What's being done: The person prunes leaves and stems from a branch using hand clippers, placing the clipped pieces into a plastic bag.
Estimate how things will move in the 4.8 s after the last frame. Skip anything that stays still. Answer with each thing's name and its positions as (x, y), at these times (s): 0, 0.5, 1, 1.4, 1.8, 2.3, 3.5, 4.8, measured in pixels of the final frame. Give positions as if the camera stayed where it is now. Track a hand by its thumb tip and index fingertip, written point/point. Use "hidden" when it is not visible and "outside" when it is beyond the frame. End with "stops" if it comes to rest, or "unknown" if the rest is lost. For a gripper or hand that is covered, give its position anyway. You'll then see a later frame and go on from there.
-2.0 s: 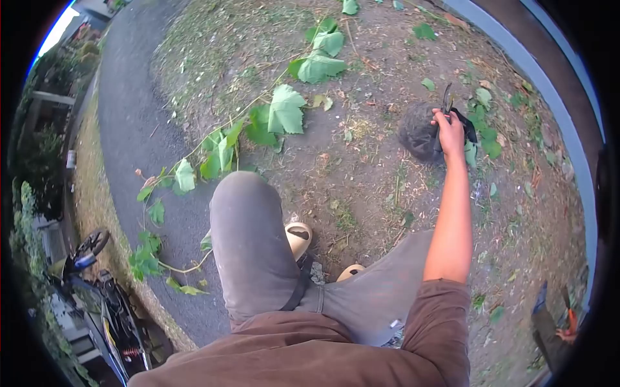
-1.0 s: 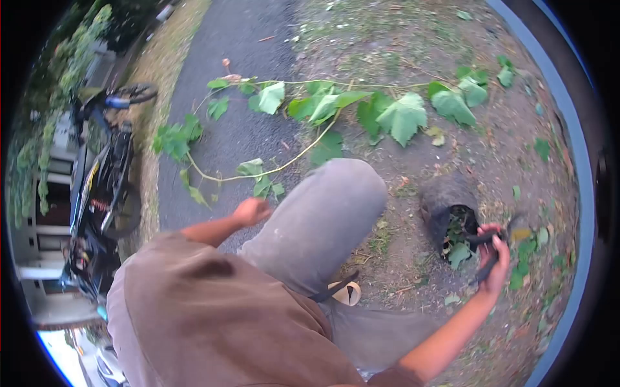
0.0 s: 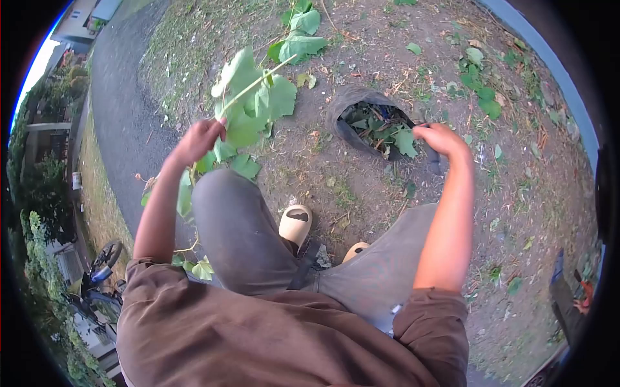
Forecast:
black-handled pruning shears: (432, 155) (411, 133) (447, 154) (455, 146) (407, 150) (391, 152) (393, 165) (397, 155)
black plastic bag: (370, 121) (358, 131) (409, 150) (402, 147) (412, 159) stops
long leafy vine branch: (231, 104) (266, 94) (306, 77) (312, 93) (330, 91) (342, 97) (353, 110) (354, 101)
left hand: (224, 120)/(222, 139) (280, 94)/(267, 108) (324, 78)/(307, 89) (333, 96)/(314, 107) (347, 92)/(327, 102) (346, 92)/(324, 103) (362, 104)/(339, 104) (359, 98)/(335, 103)
right hand: (415, 132)/(421, 137) (395, 116)/(396, 121) (428, 133)/(431, 141) (447, 130)/(446, 136) (407, 144)/(393, 142) (386, 150)/(383, 144) (395, 149)/(391, 156) (401, 139)/(392, 147)

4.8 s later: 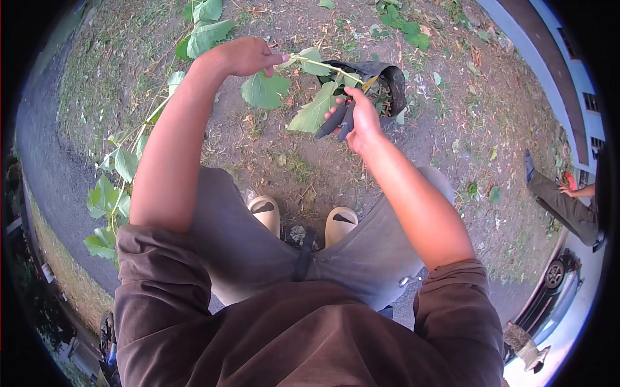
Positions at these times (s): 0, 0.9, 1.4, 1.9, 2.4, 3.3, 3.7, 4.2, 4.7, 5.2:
black-handled pruning shears: (348, 106) (357, 106) (341, 105) (350, 94) (361, 98) (350, 93) (347, 94) (354, 93) (346, 115) (341, 114)
long leafy vine branch: (294, 57) (279, 41) (287, 43) (318, 58) (331, 57) (323, 50) (323, 48) (320, 58) (317, 72) (314, 56)
left hand: (291, 59)/(264, 74) (279, 45)/(254, 63) (287, 43)/(266, 58) (317, 59)/(297, 75) (327, 59)/(309, 75) (318, 53)/(301, 64) (317, 50)/(300, 61) (314, 59)/(296, 69) (317, 71)/(297, 81) (310, 58)/(292, 69)
right hand: (347, 89)/(339, 100) (358, 84)/(349, 97) (335, 92)/(324, 102) (358, 75)/(335, 84) (366, 74)/(350, 89) (360, 77)/(335, 81) (357, 80)/(335, 84) (360, 78)/(339, 85) (349, 94)/(339, 108) (339, 98)/(329, 109)

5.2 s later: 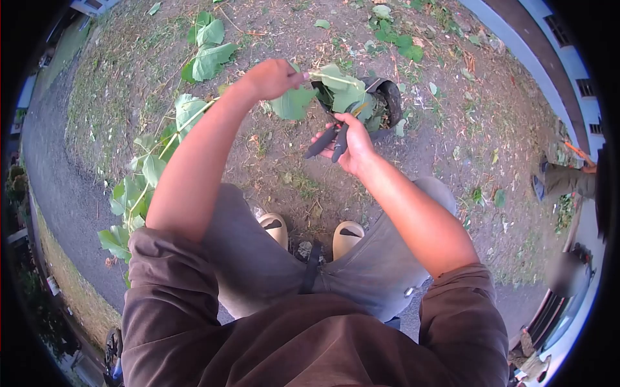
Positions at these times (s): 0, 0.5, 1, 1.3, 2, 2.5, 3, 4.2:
black-handled pruning shears: (340, 129) (349, 109) (366, 109) (340, 113) (336, 128) (345, 117) (335, 126) (342, 115)
long leafy vine branch: (312, 75) (313, 80) (302, 65) (320, 83) (325, 93) (314, 84) (312, 80) (317, 86)
left hand: (308, 77)/(292, 89) (310, 81)/(295, 94) (298, 69)/(286, 81) (317, 83)/(303, 93) (315, 91)/(306, 95) (298, 85)/(299, 84) (300, 81)/(303, 80) (306, 87)/(311, 85)
right hand: (338, 114)/(329, 125) (348, 96)/(337, 107) (366, 93)/(353, 104) (337, 98)/(330, 110) (341, 108)/(336, 118) (351, 97)/(344, 105) (329, 115)/(325, 122) (338, 104)/(329, 110)

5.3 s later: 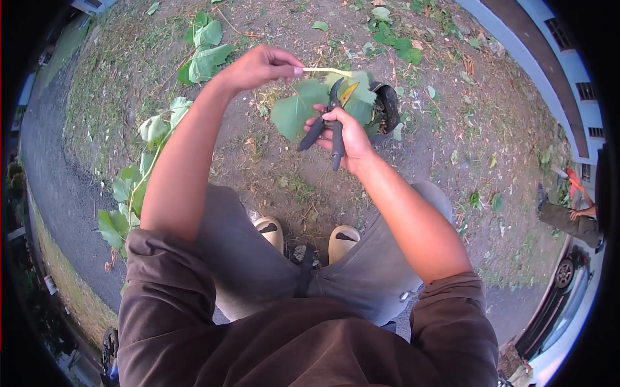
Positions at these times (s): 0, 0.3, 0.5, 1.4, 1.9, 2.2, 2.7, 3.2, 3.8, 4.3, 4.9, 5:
black-handled pruning shears: (332, 115) (332, 113) (344, 122) (341, 128) (341, 120) (391, 85) (378, 104) (383, 86) (383, 90) (374, 112) (379, 91) (378, 91)
long leafy vine branch: (308, 70) (314, 84) (318, 89) (312, 94) (298, 80) (270, 54) (296, 56) (309, 62) (317, 76) (297, 71) (296, 56) (301, 61)
left hand: (299, 75)/(303, 74) (306, 85)/(309, 85) (312, 94)/(313, 90) (304, 97)/(317, 91) (290, 82)/(285, 83) (258, 59)/(269, 52) (284, 59)/(293, 48) (298, 62)/(307, 55) (310, 80)/(317, 77) (282, 74)/(266, 74) (286, 60)/(289, 56) (293, 63)/(296, 57)
right hand: (327, 114)/(315, 111) (331, 104)/(313, 105) (345, 99)/(335, 110) (333, 108)/(332, 114) (338, 103)/(333, 110) (387, 71)/(371, 73) (363, 108)/(376, 104) (367, 84)/(371, 89) (368, 82)/(369, 90) (357, 107)/(362, 113) (373, 88)/(363, 89) (372, 87)/(361, 87)

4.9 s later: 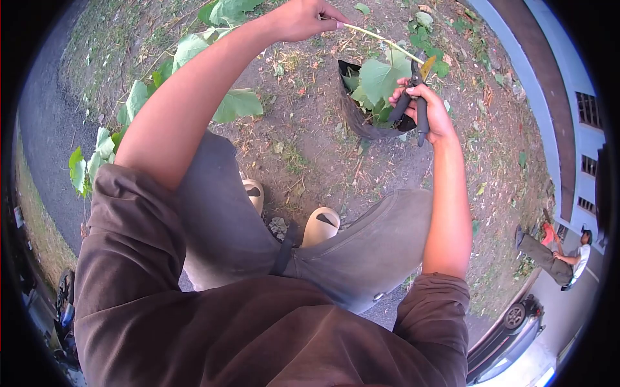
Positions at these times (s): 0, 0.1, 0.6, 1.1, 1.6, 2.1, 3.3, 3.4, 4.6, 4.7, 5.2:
black-handled pruning shears: (416, 91) (414, 90) (428, 89) (413, 86) (428, 85) (407, 86) (424, 80) (424, 79) (407, 74) (412, 75) (394, 64)
long leafy vine branch: (349, 26) (352, 33) (348, 14) (363, 40) (362, 24) (359, 20) (365, 36) (364, 35) (408, 97) (407, 98) (391, 89)
left hand: (338, 26)/(341, 24) (344, 32)/(348, 27) (338, 16)/(344, 11) (353, 36)/(355, 36) (353, 26)/(346, 28) (345, 20)/(346, 16) (358, 37)/(354, 36) (357, 36)/(353, 34) (399, 98)/(401, 100) (399, 104)/(404, 97) (407, 87)/(407, 95)
right hand: (412, 86)/(400, 82) (411, 84)/(399, 80) (422, 72)/(413, 76) (407, 73)/(398, 75) (418, 74)/(418, 79) (404, 81)/(395, 78) (419, 73)/(406, 66) (420, 74)/(406, 68) (405, 64)/(391, 62) (412, 63)/(394, 63) (403, 64)/(386, 64)

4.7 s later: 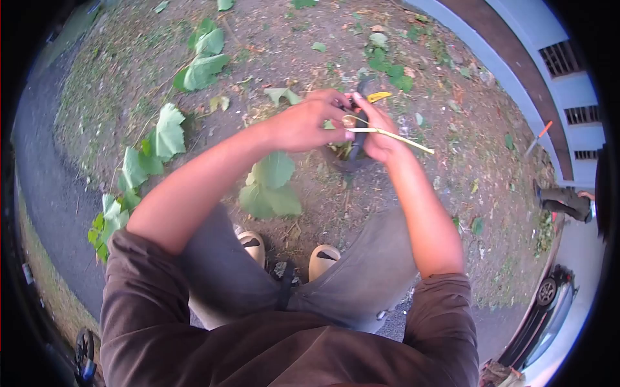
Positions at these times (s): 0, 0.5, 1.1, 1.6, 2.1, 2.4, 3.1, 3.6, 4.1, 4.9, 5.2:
black-handled pruning shears: (359, 106) (341, 102) (314, 61) (270, 19) (264, 2) (300, 71) (270, 57) (312, 86) (317, 91) (326, 114) (333, 112)
long leafy vine branch: (356, 130) (344, 125) (338, 97) (309, 183) (291, 182) (275, 187) (296, 186) (328, 219) (322, 226) (330, 224) (327, 218)
left hand: (349, 138)/(355, 129) (355, 120)/(358, 126) (329, 75)/(334, 71) (275, 35)/(270, 23) (260, 29)/(268, 12) (296, 101)/(294, 83) (271, 90)/(276, 60) (308, 109)/(319, 102) (314, 110)/(310, 106) (312, 132)/(318, 116) (332, 133)/(337, 122)
right hand: (358, 95)/(345, 99) (351, 98)/(337, 102) (379, 90)/(362, 86) (398, 89)/(391, 84) (380, 77)/(379, 53) (324, 87)/(323, 74) (381, 94)/(362, 93) (396, 129)/(383, 154) (369, 131)/(367, 158) (390, 135)/(382, 156) (378, 128)/(363, 151)

